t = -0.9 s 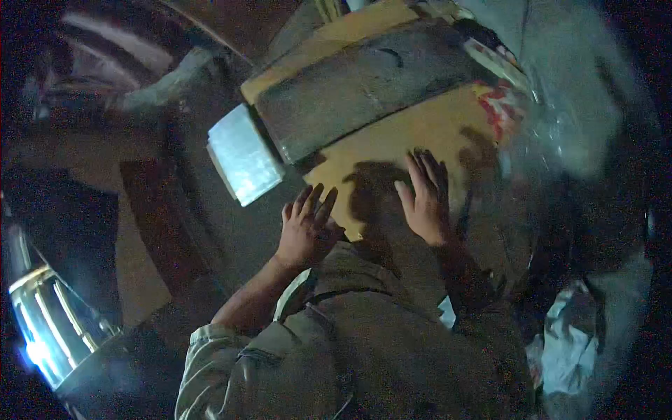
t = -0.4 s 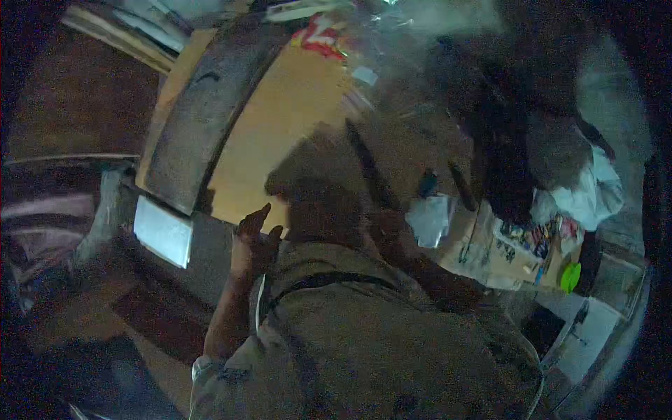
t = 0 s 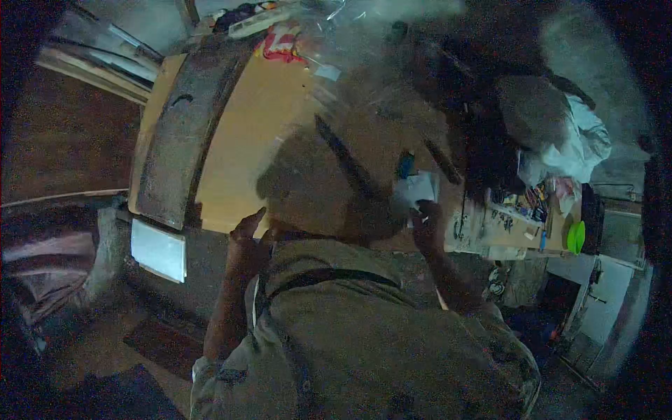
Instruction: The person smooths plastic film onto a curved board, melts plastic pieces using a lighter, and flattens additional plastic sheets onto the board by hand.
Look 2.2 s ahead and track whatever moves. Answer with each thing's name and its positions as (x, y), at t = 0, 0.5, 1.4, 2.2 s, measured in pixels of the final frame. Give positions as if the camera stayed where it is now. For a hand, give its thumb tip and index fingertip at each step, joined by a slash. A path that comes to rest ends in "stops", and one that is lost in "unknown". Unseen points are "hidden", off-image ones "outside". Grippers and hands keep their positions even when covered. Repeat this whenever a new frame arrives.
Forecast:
small clear plastic piece: (418, 191) (419, 187) (431, 193) (246, 224)
left hand: (272, 231)/(264, 208) (260, 261)/(252, 239) (269, 259)/(264, 237) (236, 227)/(243, 221)
right hand: (413, 214)/(417, 204) (409, 208)/(424, 192) (434, 190)/(433, 186) (254, 205)/(256, 205)

